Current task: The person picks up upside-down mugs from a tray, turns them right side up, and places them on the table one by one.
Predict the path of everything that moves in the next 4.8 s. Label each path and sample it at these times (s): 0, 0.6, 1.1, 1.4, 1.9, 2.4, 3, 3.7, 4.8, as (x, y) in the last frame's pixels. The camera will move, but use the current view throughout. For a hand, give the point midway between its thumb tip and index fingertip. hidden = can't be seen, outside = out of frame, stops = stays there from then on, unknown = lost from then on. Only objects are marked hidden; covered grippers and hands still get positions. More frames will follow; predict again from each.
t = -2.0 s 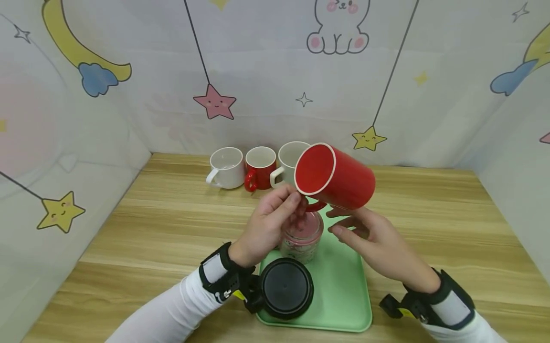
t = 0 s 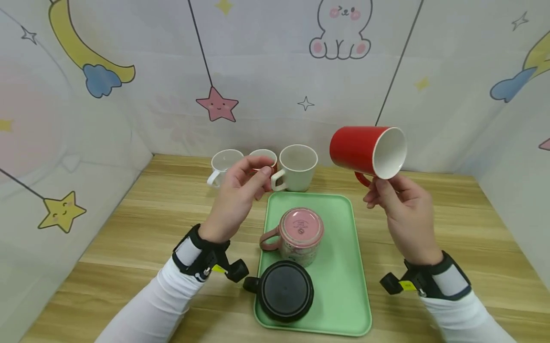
red mug with white interior: (368, 152) (346, 158) (339, 168) (341, 169) (344, 171) stops
pink ghost-patterned mug: (300, 236) (300, 236) (300, 236) (300, 236) (300, 236) (300, 236) (306, 234) (306, 233) (304, 193)
left hand: (267, 167) (251, 182) (253, 187) (254, 189) (265, 209) (270, 234) (273, 237) (275, 238) (274, 209)
right hand: (367, 179) (352, 178) (345, 182) (345, 183) (349, 182) (362, 175) (358, 193) (351, 201) (347, 202)

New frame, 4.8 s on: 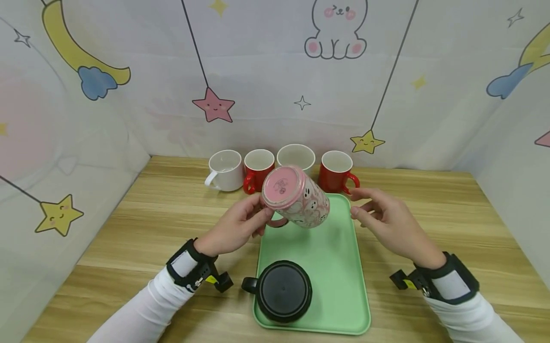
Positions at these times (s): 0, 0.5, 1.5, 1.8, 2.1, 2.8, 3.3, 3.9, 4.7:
pink ghost-patterned mug: (296, 197) (298, 186) (304, 170) (307, 169) (305, 169) (306, 169) (306, 169) (310, 173) (304, 170)
left hand: (271, 210) (274, 201) (281, 193) (284, 194) (283, 193) (284, 193) (284, 195) (287, 197) (289, 202)
right hand: (344, 202) (340, 202) (321, 206) (321, 206) (319, 207) (319, 209) (318, 210) (316, 212) (308, 203)

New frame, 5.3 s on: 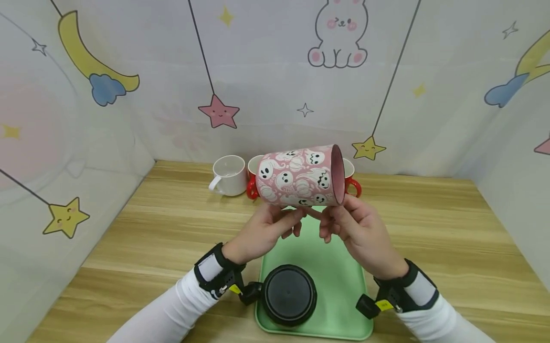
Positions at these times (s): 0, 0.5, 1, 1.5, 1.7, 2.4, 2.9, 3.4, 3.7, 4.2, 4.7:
pink ghost-patterned mug: (301, 176) (330, 165) (355, 168) (381, 166) (386, 166) (388, 169) (384, 172) (389, 172) (386, 174) (382, 179) (379, 180)
left hand: (300, 208) (294, 213) (285, 209) (274, 207) (272, 209) (268, 213) (268, 214) (265, 212) (265, 213) (263, 217) (264, 219)
right hand: (322, 208) (358, 194) (388, 182) (407, 176) (410, 174) (409, 172) (405, 175) (406, 174) (403, 177) (395, 182) (391, 186)

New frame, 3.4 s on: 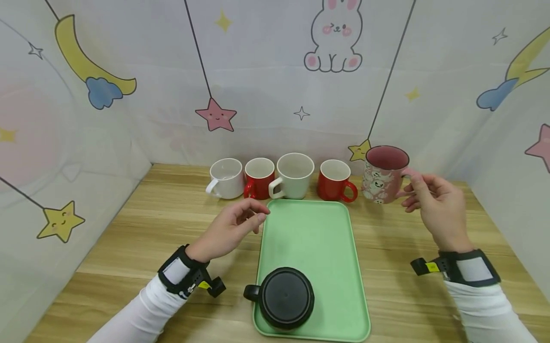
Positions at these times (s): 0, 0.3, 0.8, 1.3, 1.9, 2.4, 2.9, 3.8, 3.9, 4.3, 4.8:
pink ghost-patterned mug: (384, 174) (382, 176) (378, 181) stops
black mug: (285, 298) (285, 298) (285, 298) (285, 298) (285, 298) (285, 298) (286, 296) (291, 288) (292, 286) (296, 264) (298, 245)
left hand: (263, 215) (262, 216) (260, 220) (261, 221) (263, 239) (258, 276) (252, 292) (254, 287) (255, 285) (261, 271) (265, 258)
right hand: (402, 176) (398, 179) (390, 184) (387, 188) (401, 183) (393, 182) (358, 208) (344, 227) stops

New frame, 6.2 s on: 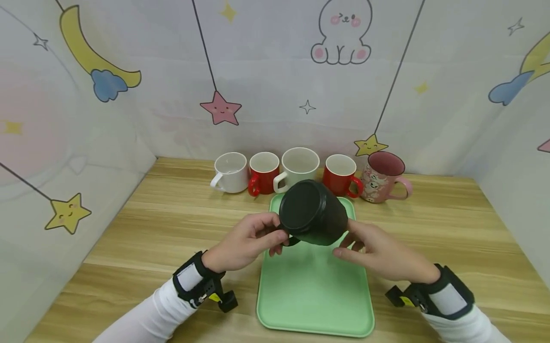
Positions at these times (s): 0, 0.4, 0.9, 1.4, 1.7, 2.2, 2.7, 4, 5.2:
black mug: (313, 212) (316, 207) (318, 203) (317, 203) (310, 204) (314, 201) (319, 200) (422, 154) hidden
left hand: (280, 237) (285, 233) (293, 229) (300, 231) (299, 239) (292, 234) (281, 224) (264, 211) unknown
right hand: (326, 242) (313, 248) (314, 236) (313, 237) (315, 236) (321, 232) (325, 230) (432, 187) unknown

